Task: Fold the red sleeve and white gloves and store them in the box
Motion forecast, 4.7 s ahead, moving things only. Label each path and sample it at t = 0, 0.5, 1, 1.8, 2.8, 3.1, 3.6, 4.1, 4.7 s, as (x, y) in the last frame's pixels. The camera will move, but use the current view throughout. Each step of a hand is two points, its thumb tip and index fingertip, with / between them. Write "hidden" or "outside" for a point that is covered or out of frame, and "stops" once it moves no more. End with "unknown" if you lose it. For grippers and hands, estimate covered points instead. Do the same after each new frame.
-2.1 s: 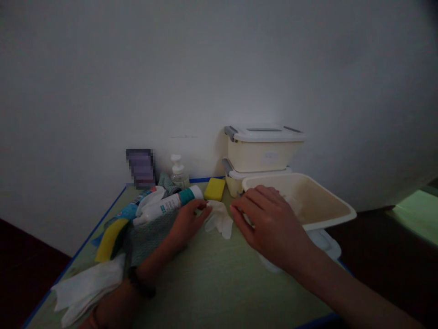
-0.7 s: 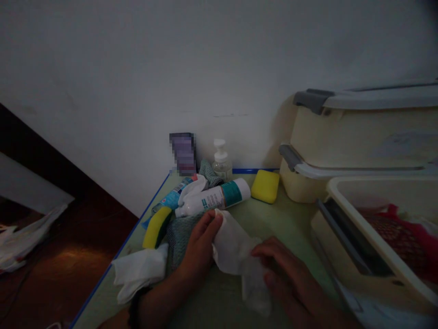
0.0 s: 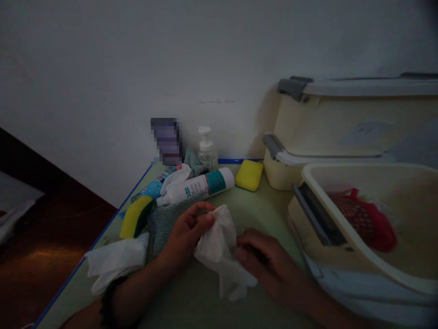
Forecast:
white latex glove: (222, 253) (243, 260) (243, 260) (230, 277) (235, 276) stops
left hand: (216, 216)/(212, 212) (226, 228)/(215, 198) (214, 211)/(204, 189) (222, 222)/(220, 221) (229, 228)/(224, 227) (230, 232)/(226, 230) (230, 232)/(227, 230) (232, 236)/(229, 233) (229, 232)/(227, 232)
right hand: (239, 254)/(235, 253) (258, 220)/(253, 232) (247, 231)/(244, 219) (246, 233)/(244, 244) (248, 230)/(243, 230) (245, 233)/(242, 228) (244, 238)/(244, 235) (243, 239)/(245, 239) (245, 239)/(247, 233)

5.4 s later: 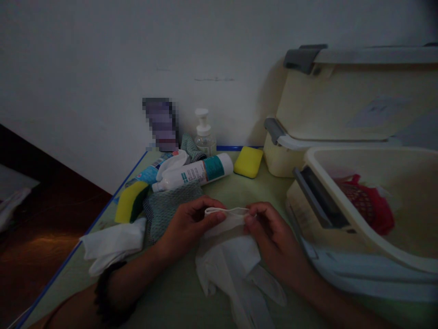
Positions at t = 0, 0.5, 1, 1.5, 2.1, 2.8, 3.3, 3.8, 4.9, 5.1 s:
left hand: (224, 215)/(225, 214) (224, 217)/(223, 218) (224, 216)/(223, 218) (225, 217)/(221, 218) (225, 218)/(222, 218) (224, 219)/(224, 218) (222, 214)/(222, 216) (219, 208)/(217, 209) stops
right hand: (247, 217)/(247, 221) (245, 224)/(244, 217) (246, 221)/(245, 220) (250, 219)/(249, 217) (243, 221)/(243, 217) (250, 226)/(257, 229) (247, 224)/(254, 231) (247, 222)/(251, 224) (248, 217)/(249, 219) (246, 219)/(246, 216)

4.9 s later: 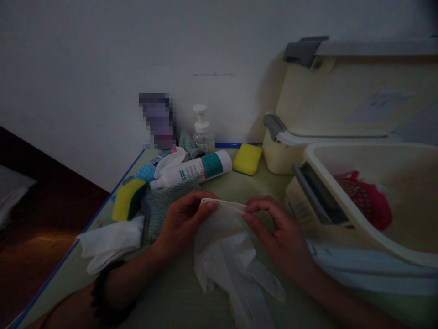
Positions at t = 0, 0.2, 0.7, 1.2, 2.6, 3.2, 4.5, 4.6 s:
white latex glove: (229, 253) (228, 253) (230, 253) (230, 255) (230, 252) hidden (244, 180) (245, 181)

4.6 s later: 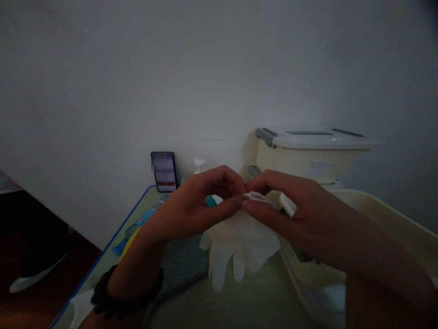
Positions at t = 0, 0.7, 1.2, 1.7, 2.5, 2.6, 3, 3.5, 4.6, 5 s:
white latex glove: (240, 236) (267, 219) (281, 214) (278, 215) (277, 213) (276, 214) (279, 213) (277, 209) (283, 210) (280, 208)
left hand: (245, 203)/(242, 199) (251, 230)/(252, 223) (249, 217)/(250, 224) (246, 238)/(247, 228) (243, 223)/(240, 231) (245, 225)/(240, 232) (242, 222)/(237, 228) (240, 215)/(236, 223) (241, 226)/(238, 229) (240, 213)/(232, 216)
right hand: (246, 202)/(246, 205) (287, 165)/(287, 178) (300, 162)/(301, 177) (300, 164)/(302, 178) (301, 166)/(300, 179) stops

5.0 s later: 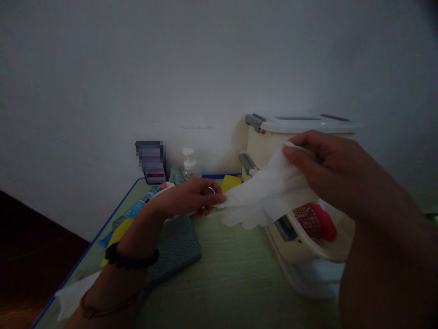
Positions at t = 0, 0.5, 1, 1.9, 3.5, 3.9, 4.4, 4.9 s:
white latex glove: (266, 192) (267, 196) (264, 191) (259, 194) (259, 198) stops
left hand: (227, 199)/(220, 203) (217, 209)/(222, 198) (217, 199)/(211, 207) (215, 205)/(213, 207) (234, 227)/(236, 214) (226, 222)/(227, 214) (218, 226)/(221, 215) (215, 222)/(218, 218)
right hand: (286, 150)/(286, 161) (288, 152)/(290, 163) (289, 150)/(288, 161) (279, 151)/(280, 163) (271, 155)/(269, 163) (272, 153)/(271, 162) stops

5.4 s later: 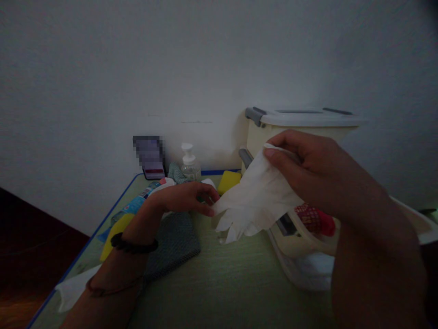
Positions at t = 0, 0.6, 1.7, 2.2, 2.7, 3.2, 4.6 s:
white latex glove: (256, 197) (242, 204) (222, 211) (225, 213) (226, 213) (223, 212) (219, 215)
left hand: (215, 216)/(220, 206) (239, 195)/(237, 195) (227, 185)/(221, 183) (229, 183)/(221, 186) (230, 186)/(222, 188) (220, 183)/(215, 187) (218, 178)/(219, 175)
right hand: (265, 152)/(264, 162) (246, 164)/(243, 170) (224, 183)/(224, 187) (224, 185)/(225, 191) (223, 186)/(225, 192) (219, 190)/(220, 192) (229, 179)/(227, 181)

